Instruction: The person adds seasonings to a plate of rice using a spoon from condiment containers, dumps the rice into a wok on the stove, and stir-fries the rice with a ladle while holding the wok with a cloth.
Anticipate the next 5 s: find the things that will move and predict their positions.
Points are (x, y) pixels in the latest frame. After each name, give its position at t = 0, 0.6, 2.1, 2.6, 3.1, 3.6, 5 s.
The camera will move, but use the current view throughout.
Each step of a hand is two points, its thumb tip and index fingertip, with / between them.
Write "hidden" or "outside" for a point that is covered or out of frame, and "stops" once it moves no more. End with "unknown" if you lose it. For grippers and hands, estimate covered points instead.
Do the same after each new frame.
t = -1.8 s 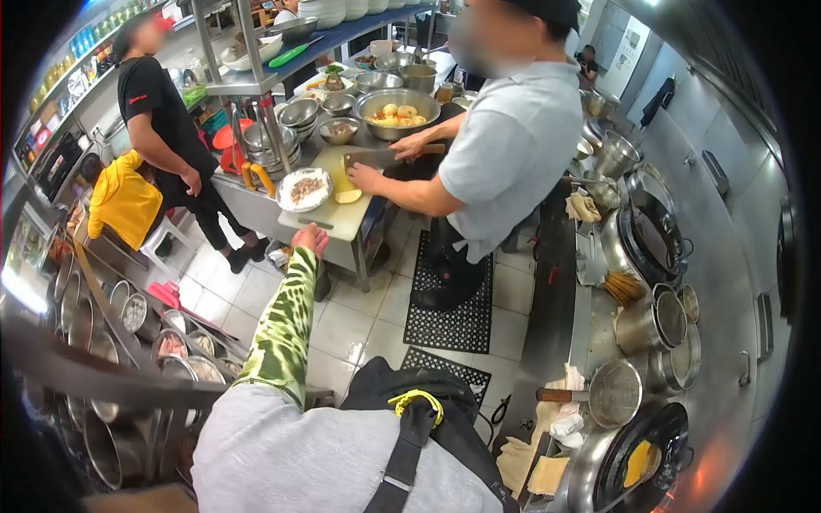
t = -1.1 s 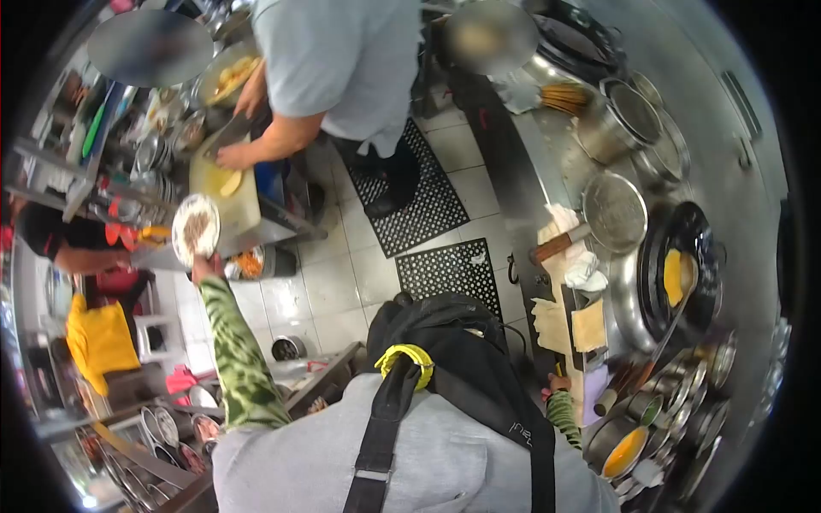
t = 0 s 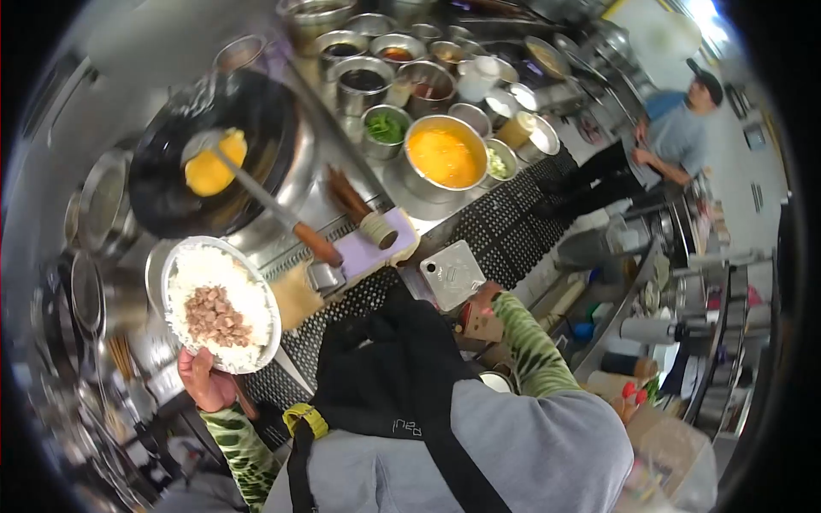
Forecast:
metal bowl of rice and diced meat: (221, 305) (391, 166) (486, 122) (501, 108) (506, 108) (502, 109) (491, 103)
small metal seasoning spoon: hidden hidden (526, 101) (561, 95) (549, 96) (537, 103) (522, 74)
left hand: (203, 353)/(199, 329) (353, 196)/(350, 183) (459, 128)/(457, 126) (469, 115)/(468, 118) (477, 111)/(475, 114) (473, 113)/(471, 116) (464, 114)/(462, 118)
right hand: (483, 306)/(473, 300) (537, 96)/(538, 106) (540, 103)/(536, 112) (588, 106)/(582, 112) (562, 102)/(559, 108) (557, 116)/(551, 118) (531, 75)/(531, 84)

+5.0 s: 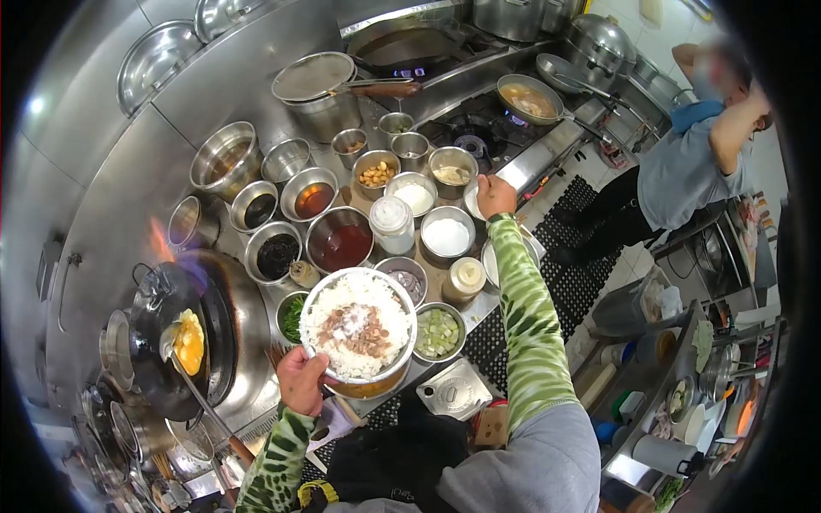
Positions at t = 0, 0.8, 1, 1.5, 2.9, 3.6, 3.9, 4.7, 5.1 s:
metal bowl of rice and diced meat: (358, 326) (353, 325) (352, 324) (351, 317) (177, 490) (191, 482) stops
long metal ladle with wooden handle: (205, 405) (205, 405) (205, 405) (205, 405) (205, 405) (191, 423) (181, 410) (184, 389) (192, 391)
left hand: (322, 355)/(324, 356) (317, 353)/(319, 355) (317, 352)/(320, 353) (322, 345)/(323, 348) (187, 503)/(185, 501) (204, 492)/(203, 494) (204, 488)/(205, 488) outside (295, 460)/(292, 455)
right hand: (481, 175)/(486, 185) (477, 179)/(479, 184) (489, 177)/(485, 185) (522, 193)/(516, 203) (236, 460)/(225, 426) (226, 470)/(212, 441) (213, 455)/(199, 428) (207, 430)/(198, 401) (212, 429)/(203, 403)

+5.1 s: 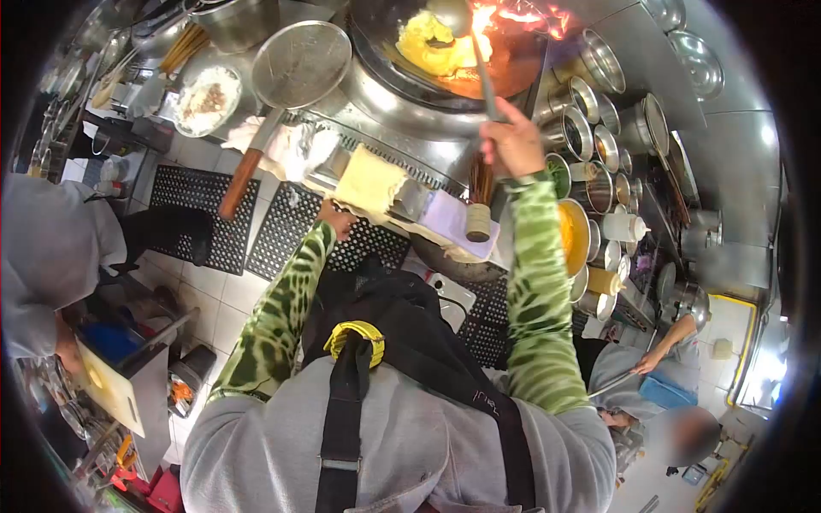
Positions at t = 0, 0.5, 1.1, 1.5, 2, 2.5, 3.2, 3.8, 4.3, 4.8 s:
long metal ladle with wooden handle: (486, 85) (491, 97) (491, 95) (489, 94) (510, 103) (527, 88) (477, 92) (497, 92) (475, 80) (500, 91)
left hand: (353, 217)/(343, 208) (385, 248)/(377, 243) (422, 253)/(423, 241) (351, 265)/(347, 251) (264, 303)/(259, 299) (285, 278)/(280, 274) (288, 282)/(282, 276) (291, 287)/(286, 282) (401, 255)/(404, 243) (427, 254)/(429, 244)
right hand: (488, 130)/(495, 106) (498, 153)/(506, 127) (520, 159)/(519, 133) (514, 160)/(512, 131) (527, 162)/(526, 137) (529, 139)/(540, 115) (498, 171)/(503, 133) (513, 167)/(517, 135) (512, 137)/(506, 114) (525, 159)/(527, 135)

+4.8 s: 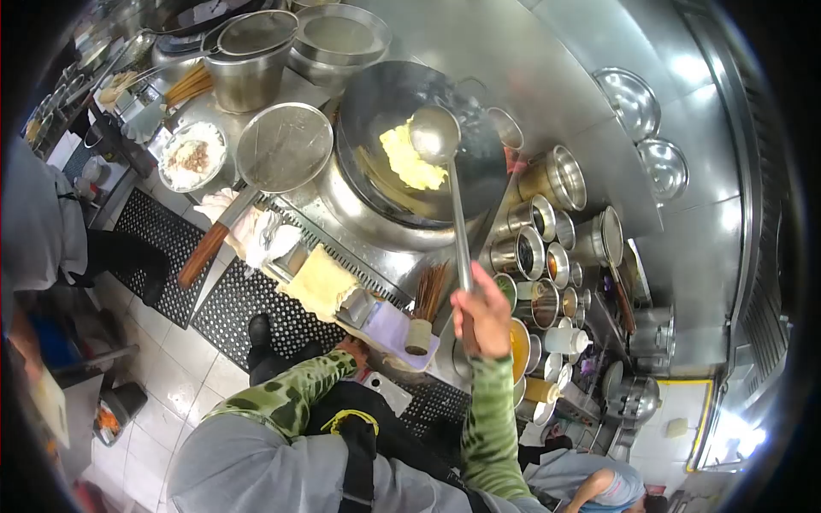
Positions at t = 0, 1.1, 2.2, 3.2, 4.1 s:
metal bowl of rice and diced meat: (192, 156) (192, 156) (197, 144) (416, 85) (183, 206)
long metal ladle with wooden handle: (458, 221) (430, 212) (410, 190) (656, 228) (410, 250)
left hand: (367, 355)/(370, 346) (156, 192)/(162, 198) (166, 161)/(160, 166) (392, 87)/(385, 84) (158, 236)/(161, 239)
right hand: (468, 293)/(475, 266) (454, 262)/(455, 240) (430, 293)/(441, 260) (560, 334)/(592, 306) (421, 312)/(432, 282)

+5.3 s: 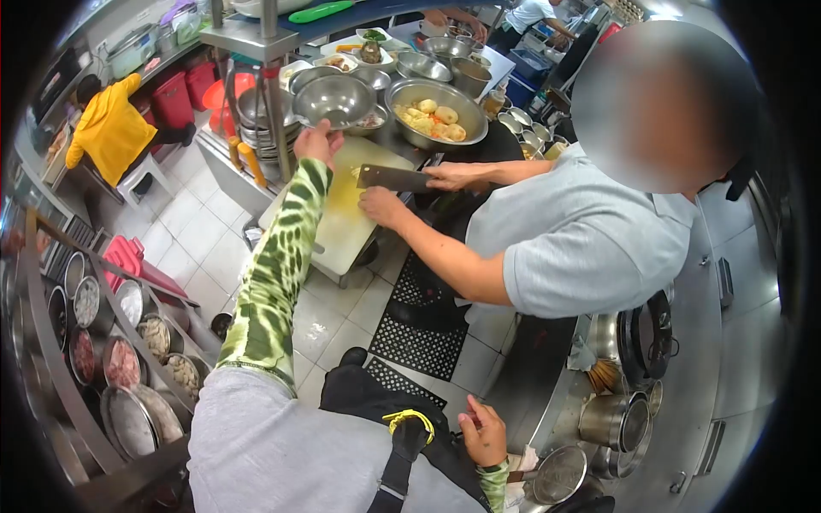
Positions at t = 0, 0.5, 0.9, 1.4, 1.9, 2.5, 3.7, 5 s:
metal bowl of rice and diced meat: (333, 100) (320, 79) (320, 79) (320, 79) hidden hidden hidden hidden
metal bowl of rice and sliced meat: (369, 121) (369, 121) (364, 113) (349, 129) (532, 304) (642, 454) (617, 484) hidden
left hand: (326, 121)/(323, 127) (331, 100)/(330, 104) (349, 122)/(346, 126) (315, 139)/(319, 141) (472, 265)/(479, 255) (639, 430)/(637, 429) (604, 472)/(600, 473) (477, 181)/(482, 197)
right hand: (464, 419)/(472, 402) (468, 383)/(475, 367) (462, 384)/(469, 371) (487, 442)/(495, 428) outside outside outside outside

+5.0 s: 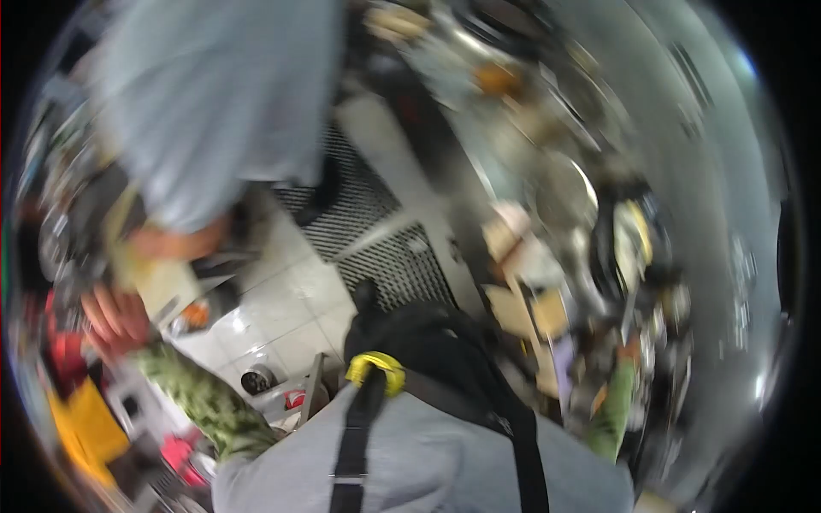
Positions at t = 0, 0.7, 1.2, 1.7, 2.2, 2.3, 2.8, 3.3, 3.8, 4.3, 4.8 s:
long metal ladle with wooden handle: (631, 301) (650, 315) (702, 335) (704, 318) (687, 315) (701, 315) (670, 339) (687, 325) (681, 309) (710, 276) (701, 294)
white cloth: (539, 263) (544, 265) (570, 263) (601, 277) (607, 270) (607, 272) (593, 268) (594, 275) (605, 275) (604, 271) (599, 286)
left hand: (96, 314)/(110, 304) (546, 283)/(564, 255) (600, 285)/(597, 269) (630, 261)/(626, 279) (635, 271)/(628, 277) (637, 272)/(629, 277) (618, 287)/(616, 290) (614, 295)/(610, 296) (625, 282)/(622, 285) (626, 283)/(625, 284) (627, 299)/(625, 297)
right hand: (621, 328)/(634, 318) (620, 346)/(635, 331) (667, 362)/(683, 350) (666, 359)/(678, 350) (651, 360)/(662, 349) (660, 357)/(672, 346) (646, 414)/(657, 395) (659, 386)/(662, 370) (694, 345)/(691, 346) (726, 269)/(721, 271) (730, 281)/(731, 279)

